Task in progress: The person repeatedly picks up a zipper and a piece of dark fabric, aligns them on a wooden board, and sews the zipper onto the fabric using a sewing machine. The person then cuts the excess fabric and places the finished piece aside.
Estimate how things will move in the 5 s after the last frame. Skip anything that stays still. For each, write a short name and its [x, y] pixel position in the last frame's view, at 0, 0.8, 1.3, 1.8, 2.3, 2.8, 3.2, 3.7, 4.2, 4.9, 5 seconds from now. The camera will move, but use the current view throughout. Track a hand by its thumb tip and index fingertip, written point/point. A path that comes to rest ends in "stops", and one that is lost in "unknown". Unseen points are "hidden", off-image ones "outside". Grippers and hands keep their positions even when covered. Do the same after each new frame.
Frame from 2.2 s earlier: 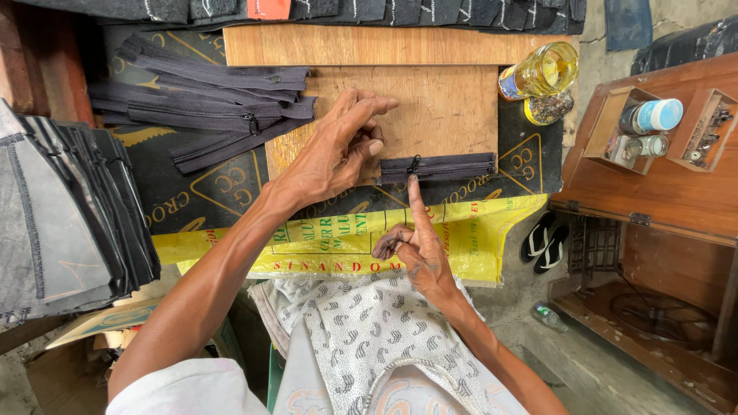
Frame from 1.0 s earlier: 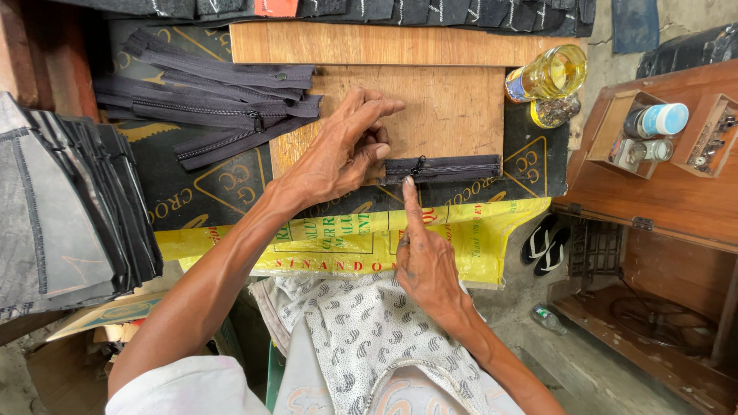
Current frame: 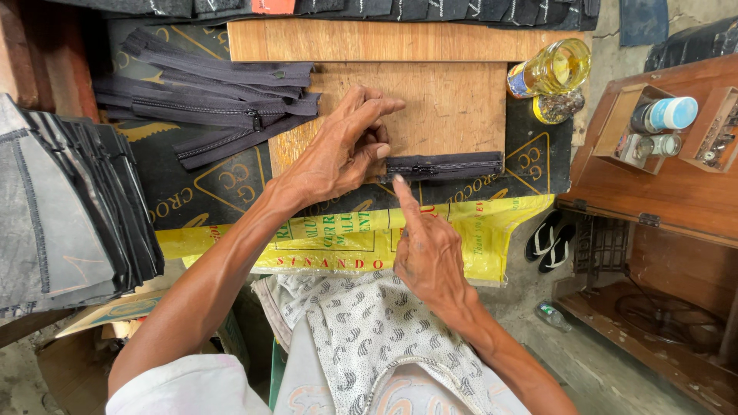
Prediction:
dark navy zipper: [445, 167] [443, 165] [445, 163] [446, 167] [444, 164] [452, 167] [450, 172] [436, 170] outside outside outside
left hand: [377, 149]/[403, 106] [378, 149]/[402, 105] [377, 143]/[403, 105] [376, 145]/[401, 107] [388, 160]/[410, 141] [414, 165]/[411, 156] [409, 169]/[418, 153] [366, 163]/[378, 134] [357, 145]/[365, 101] [406, 129]/[401, 126] [403, 127]/[396, 123]
right hand: [410, 238]/[402, 176] [425, 239]/[423, 175] [397, 233]/[399, 164] [408, 235]/[405, 169] [375, 238]/[384, 180] [424, 248]/[417, 204] [438, 172]/[474, 112] [439, 182]/[440, 98] outside outside outside

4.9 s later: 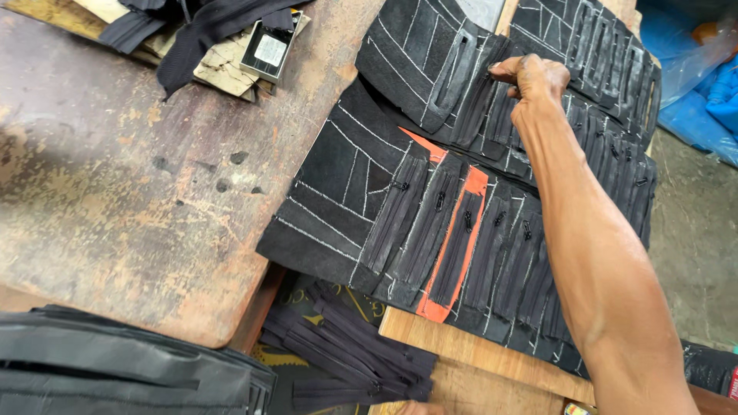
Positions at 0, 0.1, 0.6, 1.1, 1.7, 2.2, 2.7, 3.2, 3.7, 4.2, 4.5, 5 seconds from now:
dark navy zipper: [371, 344] [371, 344] [371, 344] [371, 344] [343, 352] outside outside outside outside outside outside outside
left hand: [439, 408]/[434, 402] [438, 408]/[433, 401] [437, 408]/[433, 401] outside outside outside outside outside outside outside outside outside
right hand: [506, 71]/[504, 66] [505, 70]/[513, 63] [498, 73]/[541, 51] [494, 135]/[502, 129] [415, 393]/[415, 353] outside/[522, 399] outside outside outside outside outside outside

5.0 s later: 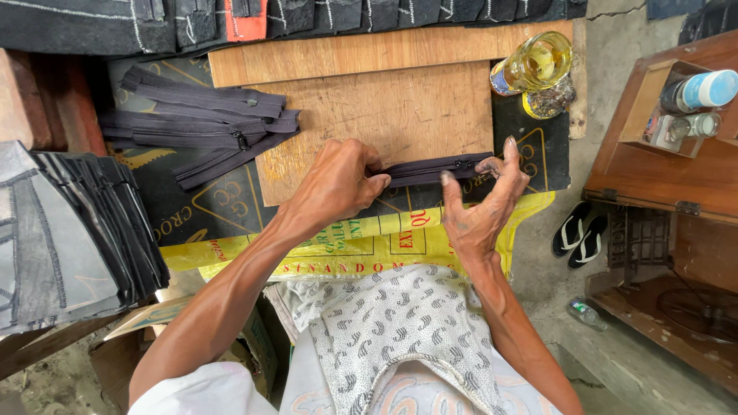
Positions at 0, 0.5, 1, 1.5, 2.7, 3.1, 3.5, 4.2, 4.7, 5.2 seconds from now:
left hand: [383, 181]/[378, 176] [387, 181]/[370, 176] [384, 182]/[365, 154] [372, 169]/[374, 141] [421, 179]/[463, 165] [417, 178]/[466, 167] [410, 178]/[462, 170] [409, 176]/[461, 169] [417, 169]/[464, 167] [410, 175]/[466, 165]
right hand: [448, 179]/[512, 141] [419, 182]/[499, 136] [438, 200]/[466, 164] [410, 210]/[400, 180] [496, 205]/[501, 176] [488, 208]/[494, 174] [567, 160]/[559, 115] [585, 106]/[554, 70] [583, 142]/[549, 123] [469, 238]/[497, 179]

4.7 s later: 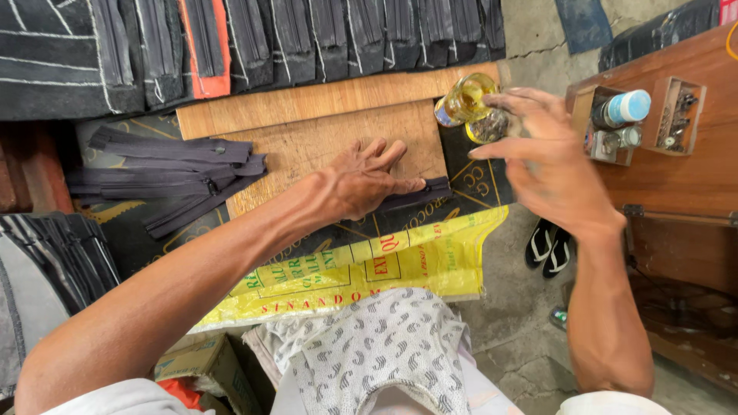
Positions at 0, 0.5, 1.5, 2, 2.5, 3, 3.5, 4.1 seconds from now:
left hand: [382, 192]/[426, 186] [377, 198]/[427, 184] [363, 192]/[424, 168] [358, 185]/[411, 147] [362, 182]/[408, 142] [361, 189]/[406, 142] [365, 184]/[407, 142] [355, 179]/[394, 145]
right hand: [523, 154]/[490, 140] [439, 252]/[458, 194] [416, 265]/[405, 199] [399, 272]/[376, 211] [399, 272]/[377, 209] [388, 272]/[362, 208] [398, 268]/[364, 221] [535, 119]/[499, 107]

